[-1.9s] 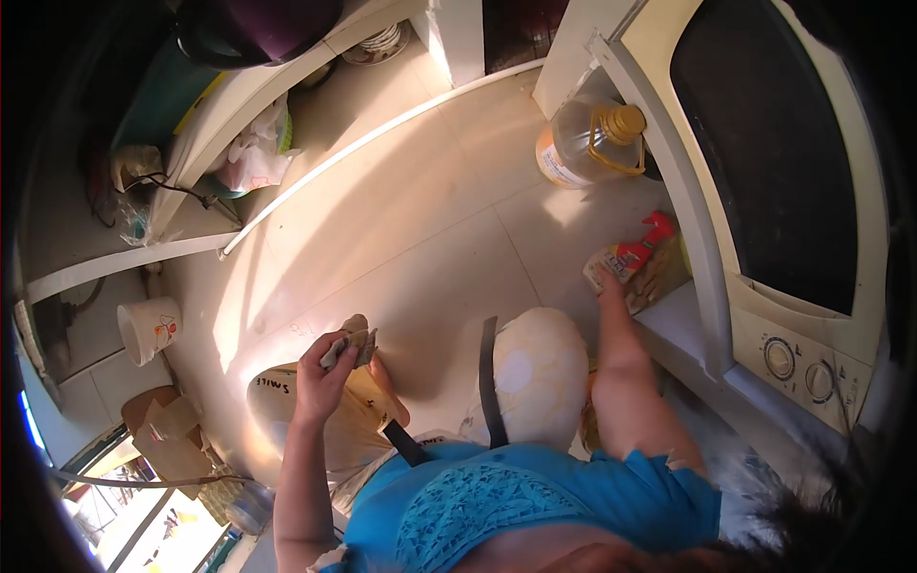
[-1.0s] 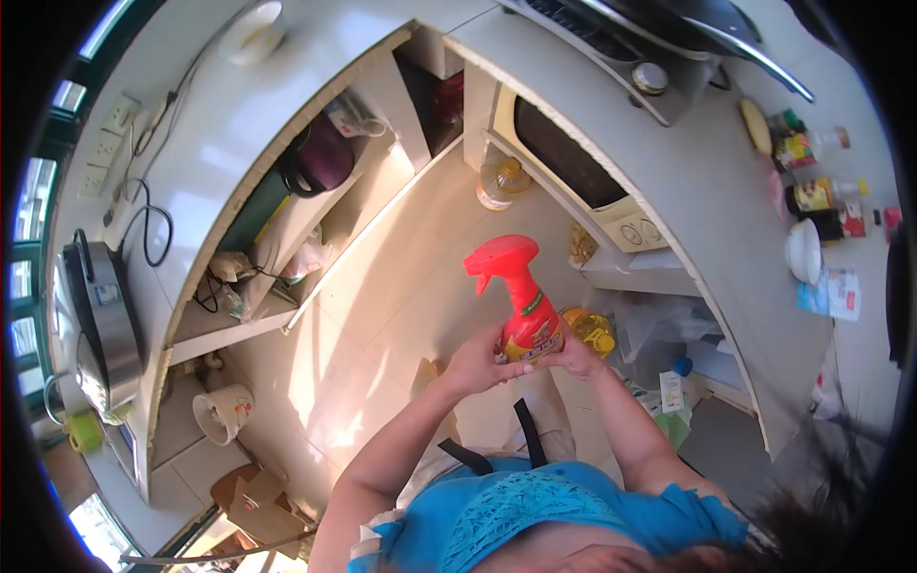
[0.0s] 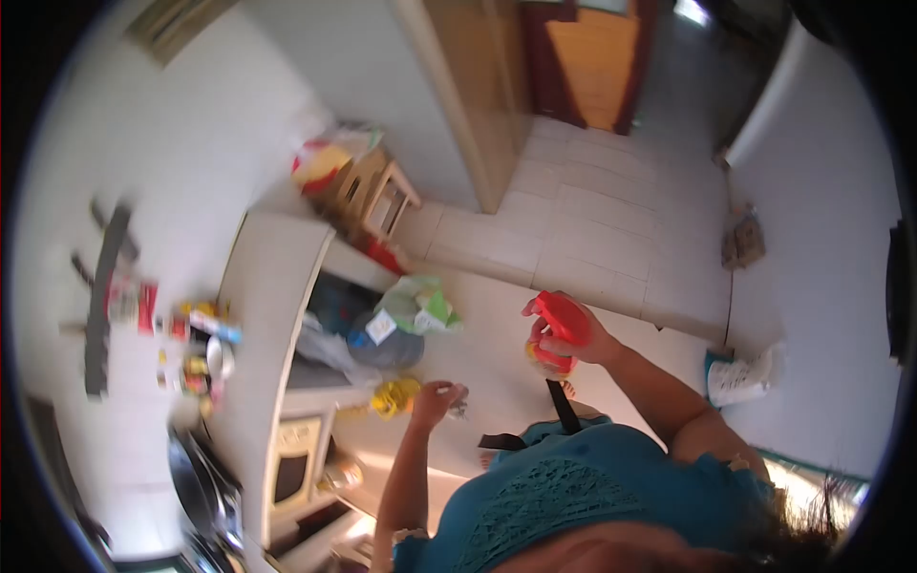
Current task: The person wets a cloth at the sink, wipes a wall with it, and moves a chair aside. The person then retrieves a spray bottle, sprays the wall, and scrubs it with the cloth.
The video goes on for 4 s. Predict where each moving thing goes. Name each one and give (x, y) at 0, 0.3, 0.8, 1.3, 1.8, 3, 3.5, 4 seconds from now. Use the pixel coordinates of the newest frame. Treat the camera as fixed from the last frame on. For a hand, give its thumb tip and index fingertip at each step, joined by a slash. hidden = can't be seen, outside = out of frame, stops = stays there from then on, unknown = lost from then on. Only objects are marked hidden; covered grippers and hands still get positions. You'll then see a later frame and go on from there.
red spray bottle: (556, 335) (672, 239) (747, 194) (752, 137) (739, 71) (724, 27) (706, 3) outside
grey-brown cloth: (456, 404) (459, 375) (546, 197) (623, 122) (679, 78) (675, 22) (653, 10) outside
left hand: (460, 390)/(451, 389) (472, 350)/(460, 366) (561, 191)/(551, 199) (629, 119)/(621, 125) (684, 74)/(681, 80) (675, 20)/(674, 22) (652, 8)/(652, 9) outside
right hand: (544, 348)/(534, 317) (660, 243)/(665, 220) (740, 189)/(747, 181) (746, 133)/(751, 129) (734, 68)/(736, 65) (722, 26)/(723, 24) (703, 2)/(704, 1) outside

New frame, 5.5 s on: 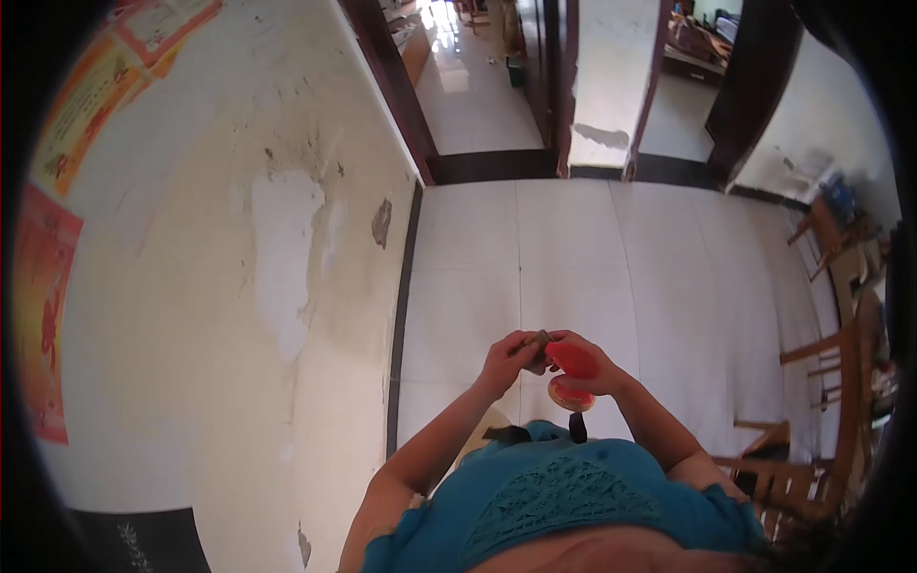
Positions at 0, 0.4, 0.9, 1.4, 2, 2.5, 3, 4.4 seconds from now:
red spray bottle: (572, 372) (538, 166) (517, 63) (482, 23) outside outside outside outside
grey-brown cloth: (536, 352) (509, 172) (498, 64) (468, 26) (462, 1) outside outside outside
left hand: (535, 343)/(542, 340) (502, 184)/(503, 187) (475, 158)/(470, 169) (456, 139)/(451, 147) (451, 65)/(448, 69) (441, 42)/(439, 45) (452, 6)/(451, 8) outside
right hand: (563, 385)/(550, 345) (532, 179)/(522, 158) (514, 70)/(506, 60) (480, 27)/(475, 22) (469, 2)/outside outside outside outside

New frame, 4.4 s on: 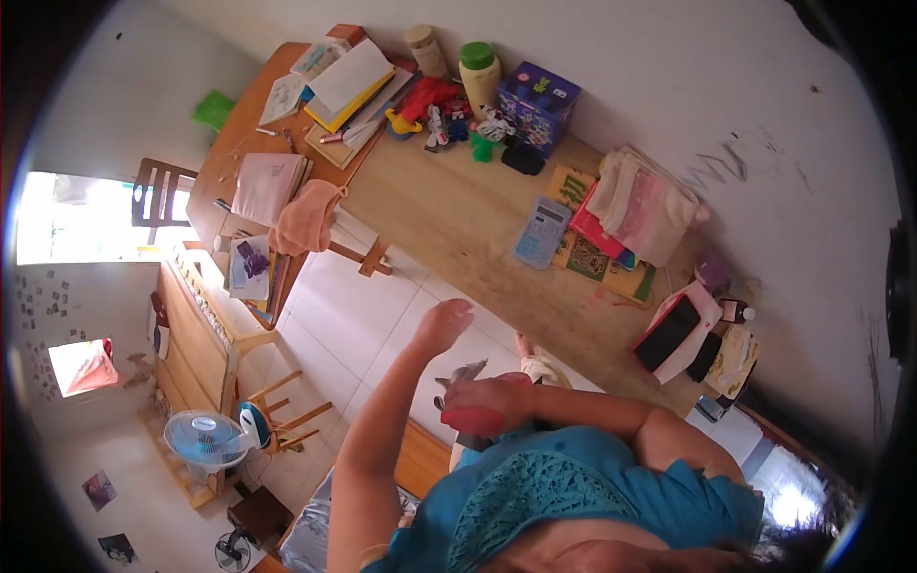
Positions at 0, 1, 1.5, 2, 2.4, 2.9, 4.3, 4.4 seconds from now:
red spray bottle: (477, 418) (217, 439) (161, 339) (138, 292) (136, 224) (157, 128) (169, 63) (178, 56)
grey-brown cloth: (461, 381) (234, 447) (218, 381) (183, 323) (167, 264) (175, 197) (199, 109) (199, 109)
left hand: (471, 317)/(468, 305) (254, 442)/(252, 435) (206, 383)/(212, 374) (178, 326)/(183, 318) (161, 262)/(167, 257) (170, 193)/(176, 191) (199, 105)/(205, 106) (198, 105)/(204, 106)
right hand: (478, 439)/(450, 420) (225, 450)/(207, 441) (162, 345)/(155, 332) (135, 289)/(134, 279) (134, 218)/(135, 207) (154, 117)/(156, 110) (170, 63)/(169, 58) (178, 57)/(177, 53)

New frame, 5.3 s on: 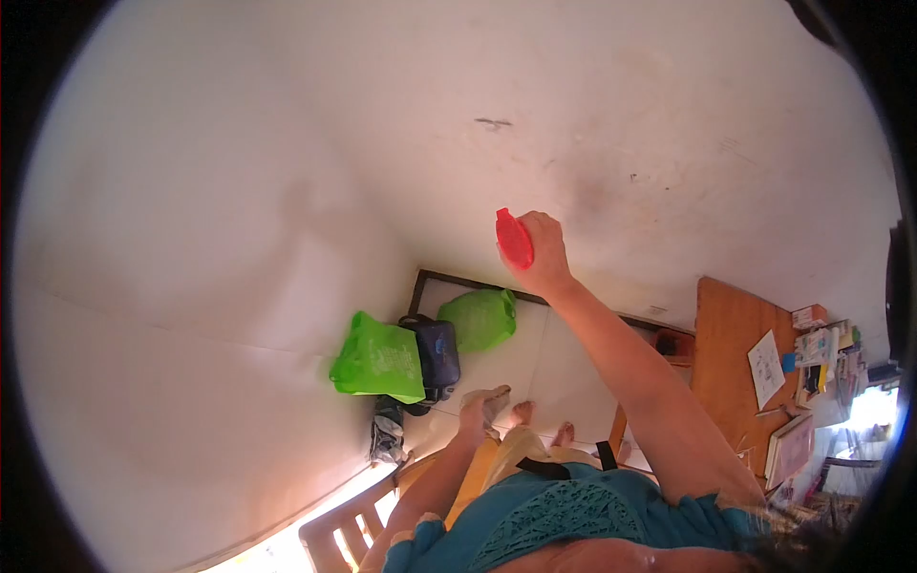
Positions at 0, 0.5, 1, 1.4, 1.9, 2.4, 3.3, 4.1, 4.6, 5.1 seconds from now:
red spray bottle: (514, 241) (603, 239) (619, 298) (696, 300) (696, 315) (742, 325) (731, 345) (787, 371) (790, 406) (787, 393)
grey-brown cloth: (491, 405) (507, 384) (551, 381) (558, 392) (569, 400) (591, 397) (601, 401) (606, 412) (624, 415) (641, 379)
left hand: (483, 395)/(495, 394) (509, 375)/(518, 372) (552, 373)/(558, 370) (558, 384)/(560, 381) (570, 392)/(574, 389) (600, 388)/(597, 389) (607, 394)/(609, 393) (611, 404)/(610, 397) (629, 407)/(631, 405) (646, 374)/(647, 379)
right hand: (505, 246)/(512, 232) (587, 238)/(601, 221) (615, 300)/(627, 282) (681, 297)/(700, 283) (685, 314)/(703, 302) (731, 313)/(746, 310) (739, 323)/(743, 327) (787, 352)/(795, 351) (787, 391)/(807, 394) (736, 397)/(758, 383)

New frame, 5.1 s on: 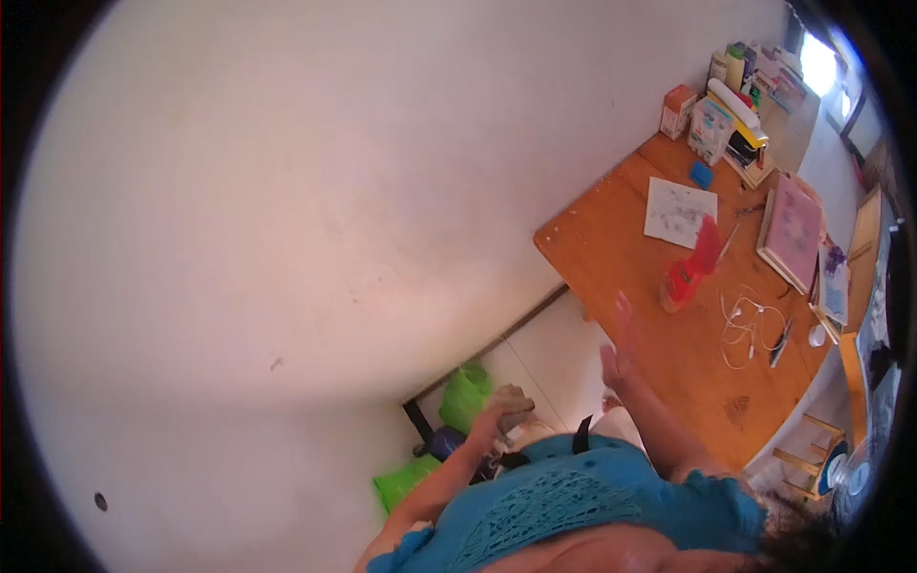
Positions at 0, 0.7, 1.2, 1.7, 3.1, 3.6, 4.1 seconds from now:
grey-brown cloth: (512, 407) (433, 422) (457, 434) (463, 438) (488, 446) (447, 439) (437, 421)
left hand: (509, 403)/(524, 397) (425, 425)/(430, 425) (451, 439)/(459, 433) (463, 446)/(474, 447) (484, 452)/(487, 446) (447, 447)/(453, 442) (430, 429)/(436, 426)
right hand: (610, 344)/(623, 305) (379, 259)/(363, 242) (387, 324)/(364, 327) (340, 338)/(315, 350) (306, 341)/(283, 338) (372, 321)/(349, 330) (435, 213)/(466, 196)

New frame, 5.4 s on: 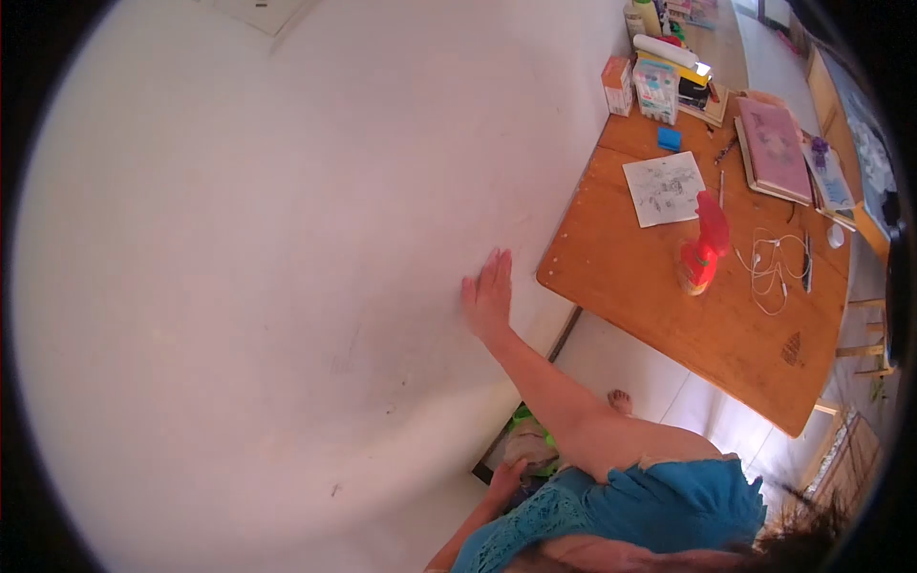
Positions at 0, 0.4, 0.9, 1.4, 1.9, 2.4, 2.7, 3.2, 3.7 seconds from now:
red spray bottle: (702, 251) (702, 251) (709, 249) (630, 266) (519, 371) (432, 444) (427, 450) (516, 410) (478, 443)
grey-brown cloth: (529, 451) (541, 454) (530, 468) (536, 464) (524, 489) (514, 511) (509, 516) (505, 515) (501, 524)
left hand: (526, 462)/(530, 456) (532, 460)/(537, 450) (516, 469)/(520, 464) (529, 470)/(534, 461) (517, 494)/(524, 485) (509, 519)/(514, 510) (504, 525)/(510, 516) (499, 528)/(502, 520) (497, 537)/(500, 528)
right hand: (470, 276)/(492, 251) (509, 260)/(508, 248) (691, 248)/(704, 208) (607, 254)/(611, 225) (486, 361)/(489, 338) (422, 457)/(419, 443) (416, 461)/(415, 447) (499, 398)/(507, 382) (469, 451)/(470, 442)

